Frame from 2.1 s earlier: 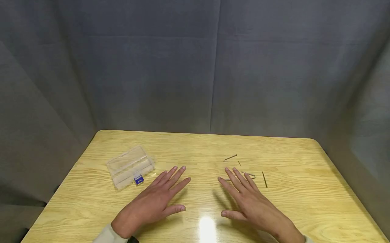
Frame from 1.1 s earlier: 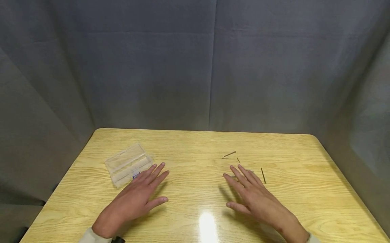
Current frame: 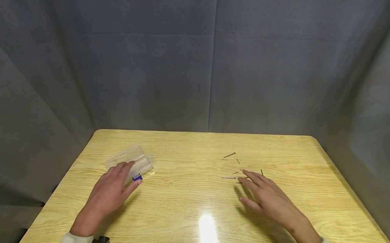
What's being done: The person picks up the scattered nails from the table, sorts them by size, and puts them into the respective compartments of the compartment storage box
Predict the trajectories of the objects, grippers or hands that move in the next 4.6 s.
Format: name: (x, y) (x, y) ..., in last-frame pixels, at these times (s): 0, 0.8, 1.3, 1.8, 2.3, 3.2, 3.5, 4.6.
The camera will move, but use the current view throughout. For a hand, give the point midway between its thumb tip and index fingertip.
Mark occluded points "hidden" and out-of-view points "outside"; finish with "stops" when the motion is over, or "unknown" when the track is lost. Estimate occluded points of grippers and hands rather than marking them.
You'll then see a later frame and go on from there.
left hand: (142, 168) (122, 165) (122, 167) (124, 167) (124, 168) (125, 171) stops
right hand: (237, 184) (255, 183) (262, 181) stops

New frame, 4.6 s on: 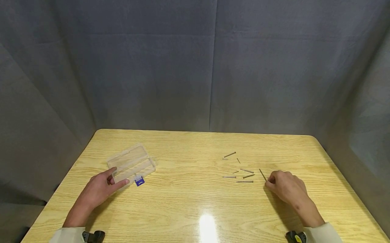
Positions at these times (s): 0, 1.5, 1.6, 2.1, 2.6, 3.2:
clear plastic compartment box with blue latch: (132, 167) (132, 166) (132, 167) (136, 166) (143, 163) (146, 163)
long dark nail: (263, 175) (254, 168) (251, 167) (233, 164) (218, 162) (195, 161)
left hand: (127, 171) (128, 170) (128, 170) (132, 170) (139, 168) (141, 167)
right hand: (264, 180) (258, 171) (256, 171) (240, 168) (225, 164) (204, 162)

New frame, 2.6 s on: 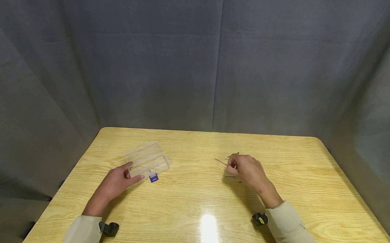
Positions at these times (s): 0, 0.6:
long dark nail: (221, 162) (198, 160)
right hand: (228, 165) (207, 162)

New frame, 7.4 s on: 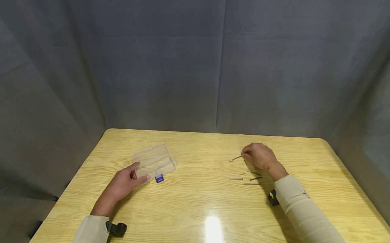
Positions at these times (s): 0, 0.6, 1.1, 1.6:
long dark nail: (236, 158) (235, 157) (228, 154) (214, 155)
right hand: (240, 153) (240, 153) (233, 152) (220, 152)

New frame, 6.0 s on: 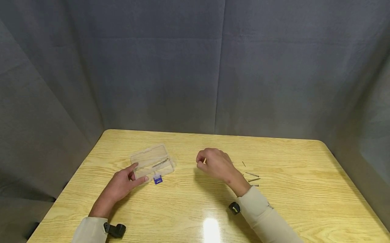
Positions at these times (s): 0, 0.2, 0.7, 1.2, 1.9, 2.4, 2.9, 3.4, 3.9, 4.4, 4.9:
long silver nail: (255, 186) (255, 186) (255, 186) (255, 186) (255, 186) (255, 186) (247, 186) (246, 186) (246, 185) (241, 184) (226, 178)
right hand: (200, 161) (204, 162) (217, 165) (233, 169) (251, 177) (252, 182) (253, 184) (252, 184) (253, 184) (249, 182) (236, 176)

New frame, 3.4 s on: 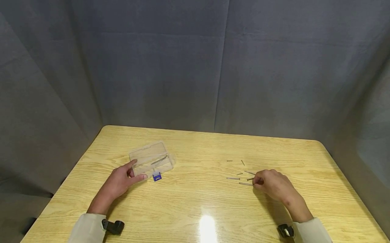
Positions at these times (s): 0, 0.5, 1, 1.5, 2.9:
long silver nail: (246, 184) (246, 184) (242, 183) (227, 176) (185, 165)
right hand: (251, 183) (251, 183) (247, 180) (235, 175) (194, 162)

